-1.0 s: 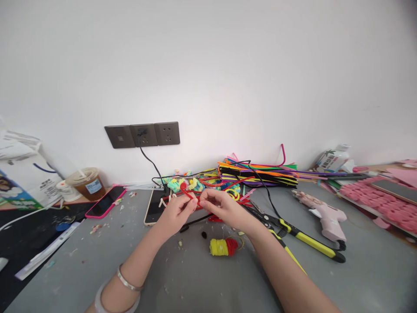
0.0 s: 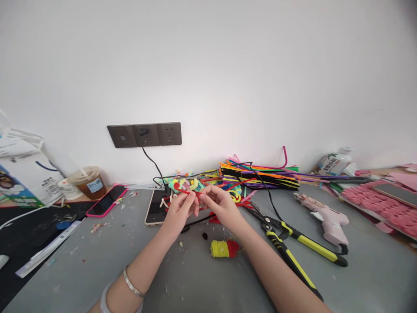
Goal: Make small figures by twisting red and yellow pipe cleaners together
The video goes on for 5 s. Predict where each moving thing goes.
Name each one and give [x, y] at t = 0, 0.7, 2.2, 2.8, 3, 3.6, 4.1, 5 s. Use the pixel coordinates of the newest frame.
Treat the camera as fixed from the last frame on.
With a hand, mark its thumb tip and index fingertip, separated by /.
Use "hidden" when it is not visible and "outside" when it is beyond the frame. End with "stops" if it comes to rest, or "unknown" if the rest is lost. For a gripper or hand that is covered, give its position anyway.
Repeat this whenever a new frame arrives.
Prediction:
small twisted red pipe cleaner: [196, 197] [197, 200] [198, 208] [195, 196] stops
left hand: [197, 191]/[197, 206] [197, 199]/[195, 214] [202, 209]/[196, 223] [196, 191]/[197, 204] [197, 196]/[195, 209] [192, 190]/[192, 203] [198, 195]/[200, 208] [200, 197]/[198, 211]
right hand: [200, 195]/[203, 199] [203, 202]/[205, 208] [202, 210]/[205, 214] [201, 192]/[204, 198] [201, 196]/[205, 203] [205, 190]/[204, 196] [201, 192]/[204, 201] [201, 195]/[204, 203]

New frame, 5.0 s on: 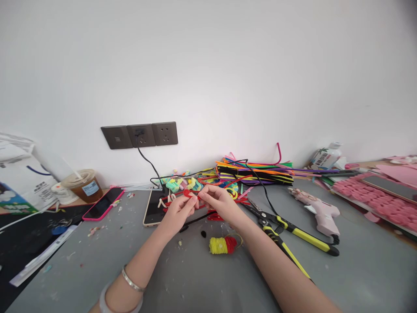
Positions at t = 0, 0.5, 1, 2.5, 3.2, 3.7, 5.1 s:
small twisted red pipe cleaner: [192, 196] [194, 196] [193, 194] [193, 193] [192, 195] [199, 196] [212, 200]
left hand: [198, 196]/[196, 210] [195, 192]/[194, 203] [198, 195]/[196, 195] [198, 196]/[195, 197] [201, 199]/[197, 198] [197, 197]/[195, 197] [211, 212]/[207, 213]
right hand: [198, 194]/[202, 202] [202, 190]/[206, 199] [203, 190]/[206, 197] [198, 198]/[202, 202] [201, 194]/[201, 192] [208, 186]/[206, 190] [217, 193]/[218, 196]

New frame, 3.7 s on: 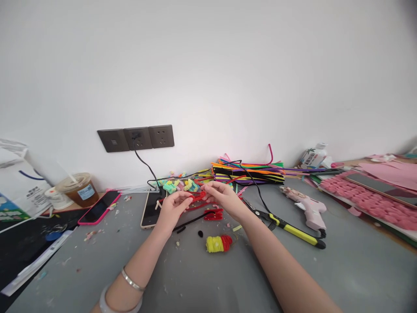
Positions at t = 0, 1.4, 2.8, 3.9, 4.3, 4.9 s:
small twisted red pipe cleaner: [195, 197] [208, 200] [213, 211] stops
long red pipe cleaner: hidden hidden hidden [202, 197] [202, 197] [195, 178]
left hand: [194, 198]/[192, 198] [207, 212]/[203, 213] [190, 200]/[191, 204] [191, 198]/[192, 209] [189, 208]/[192, 204] [177, 192]/[179, 188]
right hand: [204, 187]/[202, 191] [213, 193]/[214, 196] [209, 203]/[213, 206] [216, 182]/[224, 200] [219, 177]/[222, 192] [221, 177]/[219, 185]

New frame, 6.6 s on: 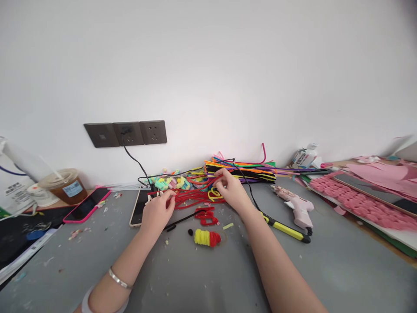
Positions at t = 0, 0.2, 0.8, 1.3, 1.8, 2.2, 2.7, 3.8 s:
curled yellow pipe cleaner: [214, 195] [214, 194] [232, 178] [213, 188] [249, 172] [189, 206] [185, 205] [184, 196]
left hand: [171, 199]/[174, 197] [170, 198]/[173, 196] [170, 198]/[174, 197] [183, 199]/[186, 195] [186, 206]/[191, 204] [188, 203]/[186, 193] [182, 200]/[183, 203] [175, 197]/[179, 193]
right hand: [218, 186]/[214, 179] [215, 194]/[208, 180] [235, 165]/[238, 167] [212, 172]/[213, 172] [255, 163]/[256, 166] [189, 192]/[189, 189] [195, 187]/[194, 186] [190, 188]/[193, 191]

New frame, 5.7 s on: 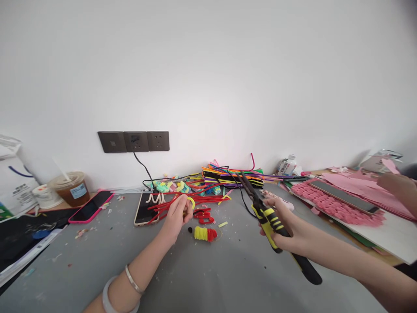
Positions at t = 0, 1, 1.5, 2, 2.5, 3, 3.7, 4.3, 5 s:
curled yellow pipe cleaner: [190, 203] [181, 199] [187, 201] [186, 196] [177, 203] [196, 197] [196, 197] [195, 197] [182, 209]
black and yellow pliers: [268, 218] [213, 197] [212, 198] [213, 200] [212, 202] [211, 204] [210, 206] [210, 206] [218, 194]
left hand: [187, 195]/[187, 209] [179, 189]/[179, 204] [188, 194]/[184, 204] [187, 196]/[185, 207] [187, 197]/[187, 203] [184, 198]/[190, 199] [185, 200]/[186, 211] [184, 201]/[183, 214] [179, 203]/[184, 202]
right hand: [269, 230]/[259, 210] [218, 202]/[212, 187] [215, 204]/[211, 190] [214, 208]/[211, 193] [214, 211]/[210, 196] [215, 213]/[209, 199] [213, 214]/[207, 203] [214, 214]/[208, 203] [220, 204]/[217, 194]

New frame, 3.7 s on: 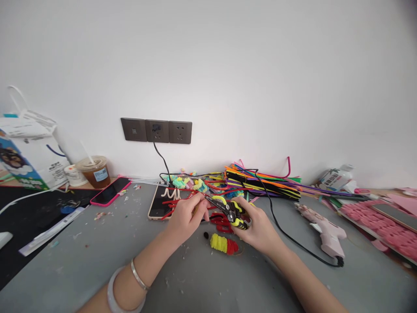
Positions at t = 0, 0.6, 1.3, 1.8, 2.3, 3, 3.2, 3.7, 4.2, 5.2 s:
curled yellow pipe cleaner: [218, 200] [216, 200] [198, 209] [199, 204] [194, 197] [203, 197] [206, 200] [208, 197] [199, 196] [199, 208]
black and yellow pliers: [236, 215] [235, 215] [246, 202] [245, 203] [240, 207] [236, 213] [237, 212] [237, 212] [239, 206] [273, 232]
left hand: [205, 202]/[204, 214] [203, 202]/[201, 216] [195, 202]/[201, 202] [197, 202]/[201, 205] [196, 190]/[193, 188] [209, 201]/[200, 199] [209, 197]/[204, 198] [212, 201]/[205, 208] [206, 196]/[197, 203] [217, 212]/[212, 218]
right hand: [235, 223]/[229, 208] [235, 222]/[230, 208] [244, 212]/[242, 199] [242, 213]/[241, 199] [239, 215]/[236, 199] [237, 221]/[233, 209] [238, 221]/[233, 208] [237, 220]/[234, 209] [238, 213]/[235, 196] [241, 214]/[239, 209]

